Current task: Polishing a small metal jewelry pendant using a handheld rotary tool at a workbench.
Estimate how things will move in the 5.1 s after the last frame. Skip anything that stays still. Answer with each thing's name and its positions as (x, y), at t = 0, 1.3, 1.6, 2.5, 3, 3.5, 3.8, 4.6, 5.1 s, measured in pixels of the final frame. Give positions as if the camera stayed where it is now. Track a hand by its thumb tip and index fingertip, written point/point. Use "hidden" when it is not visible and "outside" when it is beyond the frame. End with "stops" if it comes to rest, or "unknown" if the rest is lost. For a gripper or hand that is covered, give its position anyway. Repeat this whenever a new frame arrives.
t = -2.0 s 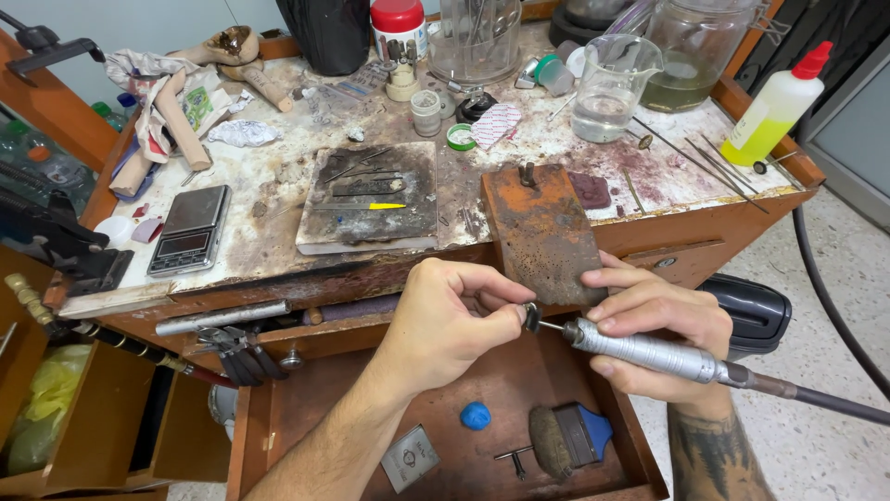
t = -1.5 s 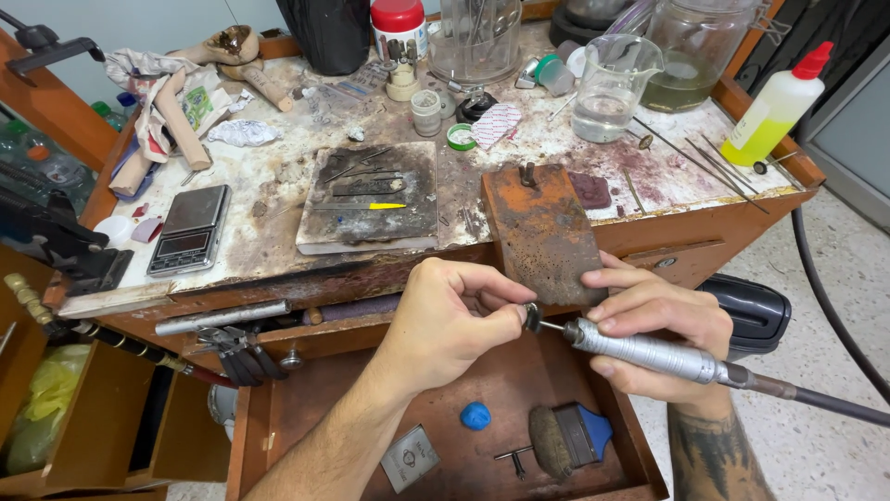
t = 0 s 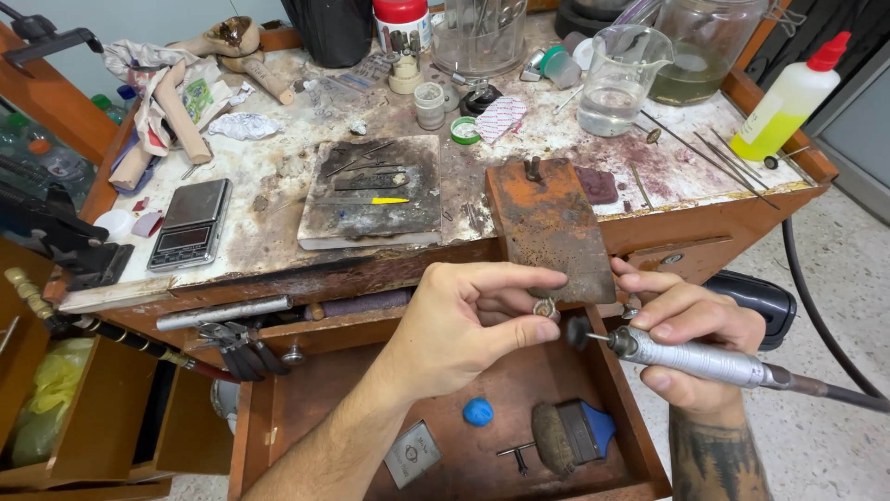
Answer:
left hand: (556, 331)/(565, 282) (560, 332)/(575, 295) (561, 334)/(576, 295) (554, 338)/(570, 307) (553, 338)/(568, 308) (554, 339)/(568, 307) (551, 336)/(565, 302) (545, 331)/(570, 289) (556, 336)/(557, 318)
right hand: (651, 375)/(658, 340) (652, 374)/(660, 339) (651, 373)/(660, 337) (635, 372)/(642, 332) (633, 368)/(639, 329) (632, 369)/(638, 329) (651, 377)/(656, 340) (650, 378)/(652, 338) (641, 367)/(648, 325)

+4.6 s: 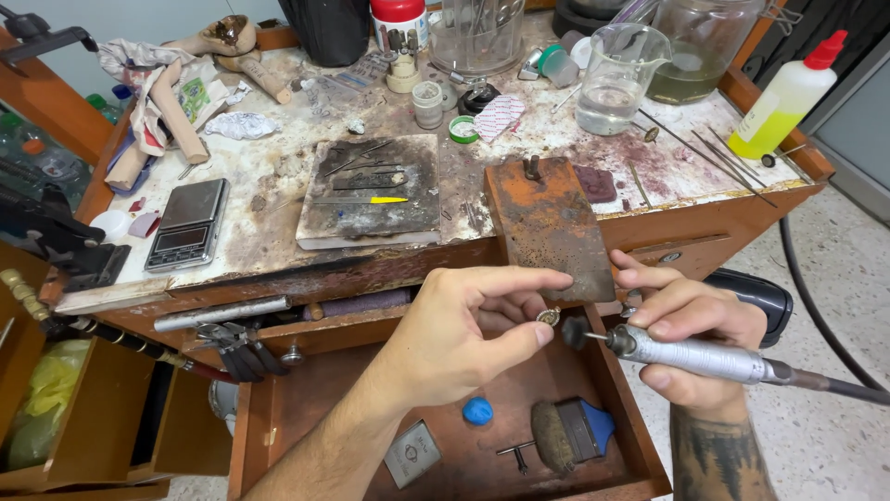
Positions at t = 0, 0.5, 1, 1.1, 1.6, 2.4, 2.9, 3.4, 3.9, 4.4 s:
silver rotary tool handpiece: (690, 358) (686, 347) (699, 349) (701, 353) (706, 376) (699, 363) (714, 399) (625, 417) (633, 401) (631, 392)
small round metal pendant: (548, 317) (551, 321) (542, 312) (541, 314) (545, 313) (547, 303) (563, 327) (574, 350) (584, 371) (581, 367)
left hand: (546, 329)/(571, 287) (558, 334)/(559, 316) (548, 324)/(571, 308) (546, 324)/(573, 316) (544, 314)/(548, 318) (546, 313)/(546, 297) (558, 325)/(561, 323) (605, 373)/(599, 362) (589, 369)/(590, 364) (583, 357)/(583, 356)
right hand: (651, 376)/(653, 335) (642, 364)/(649, 323) (658, 366)/(666, 328) (658, 370)/(668, 333) (672, 396)/(676, 356) (660, 381)/(665, 341) (697, 418)/(671, 391) (588, 393)/(560, 366) (590, 377)/(577, 392) (585, 370)/(576, 381)

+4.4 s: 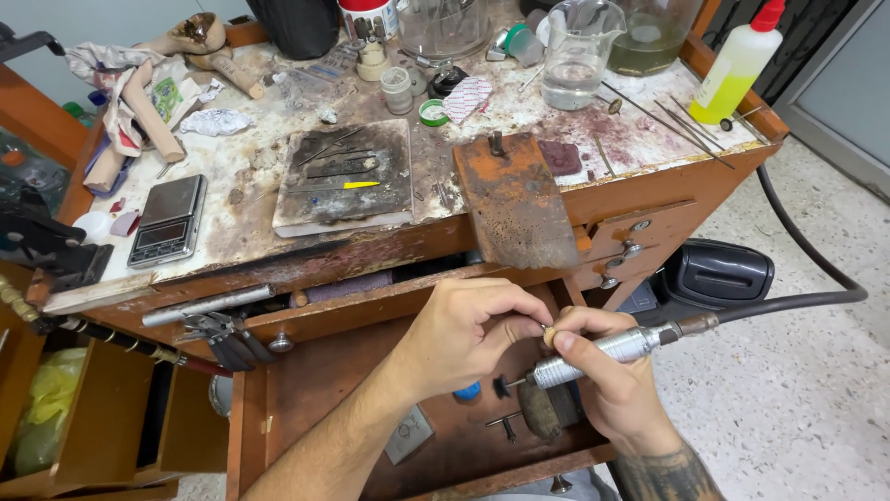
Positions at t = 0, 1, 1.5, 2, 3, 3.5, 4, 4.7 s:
silver rotary tool handpiece: (598, 355) (689, 210) (629, 217) (628, 215) (600, 284) stops
small round metal pendant: (549, 334) (502, 246) (505, 255) (506, 252) (495, 245) stops
left hand: (548, 323)/(548, 322) (492, 238)/(498, 239) (492, 244)/(503, 244) (492, 242)/(502, 242) (493, 235)/(494, 238) stops
right hand: (555, 337)/(548, 349) (630, 197)/(653, 172) (578, 189)/(606, 182) (578, 190)/(605, 179) (560, 291)/(582, 263) (552, 291)/(573, 263) stops

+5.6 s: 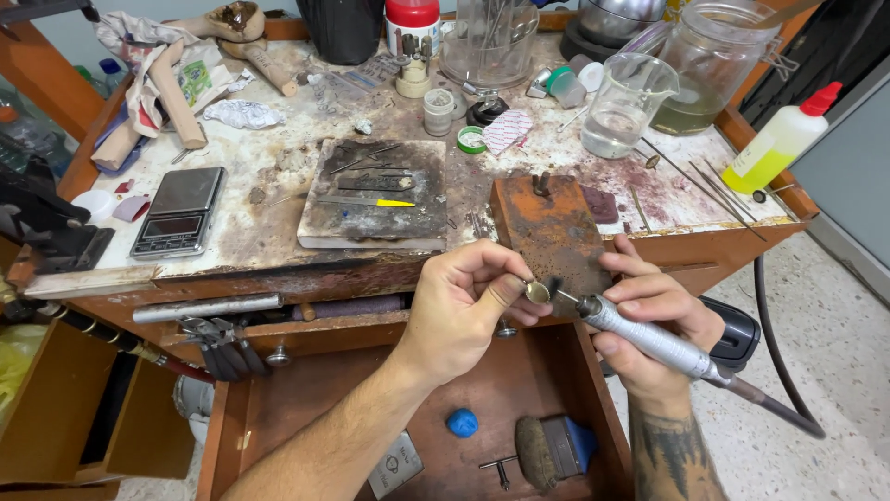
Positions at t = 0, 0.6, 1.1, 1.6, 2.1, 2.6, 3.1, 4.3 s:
right hand: (600, 337)/(623, 311) (593, 347)/(616, 317) (599, 347)/(619, 319) (588, 345)/(610, 316) (599, 355)/(619, 328) stops

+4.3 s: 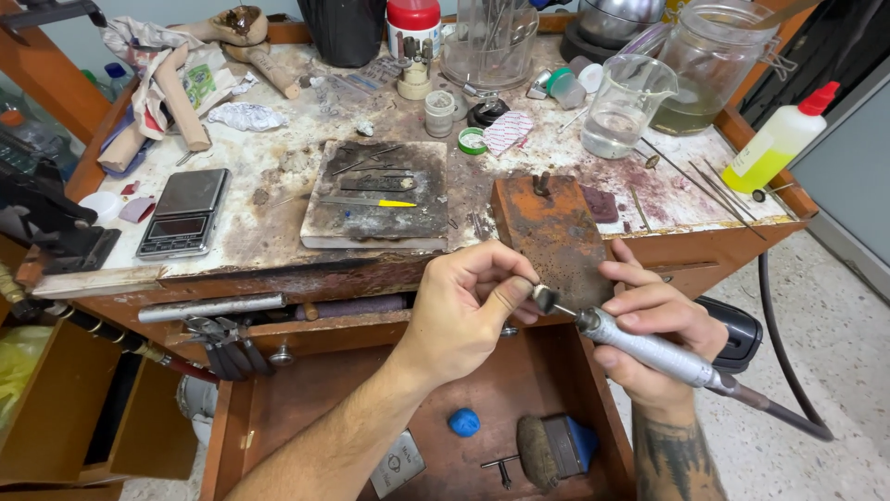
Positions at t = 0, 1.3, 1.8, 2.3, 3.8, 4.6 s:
right hand: (601, 351)/(622, 326) (597, 335)/(621, 306) (602, 356)/(628, 325) (599, 353)/(623, 326) (597, 355)/(622, 327) (587, 353)/(614, 326)

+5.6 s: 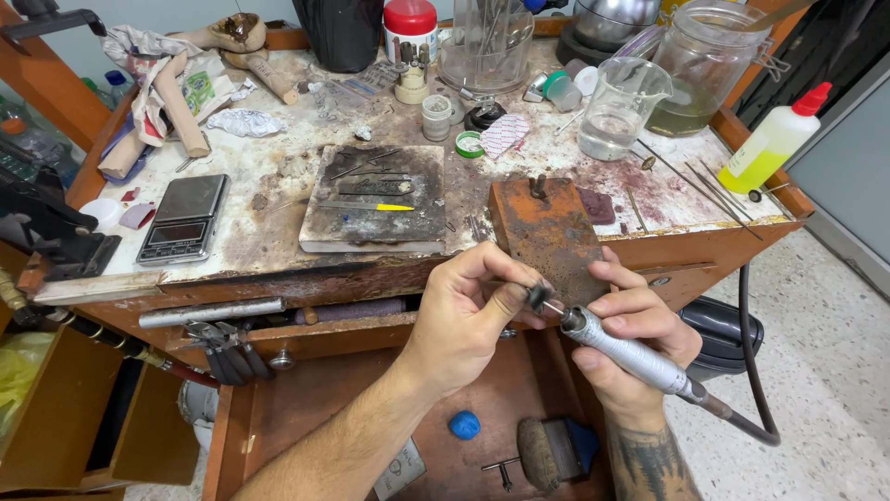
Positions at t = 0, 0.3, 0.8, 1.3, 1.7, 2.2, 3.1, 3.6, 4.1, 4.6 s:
silver rotary tool handpiece: (626, 352) (624, 353) (627, 352) (626, 352) (636, 359) (624, 351) (646, 357) (635, 352) stops
right hand: (583, 355)/(609, 329) (581, 356)/(609, 330) (581, 351)/(609, 329) (580, 352)/(608, 328) (595, 364)/(616, 336) (578, 351)/(608, 329) (607, 365)/(629, 335) (590, 358)/(617, 330) (593, 362)/(618, 331) (598, 358)/(621, 329)

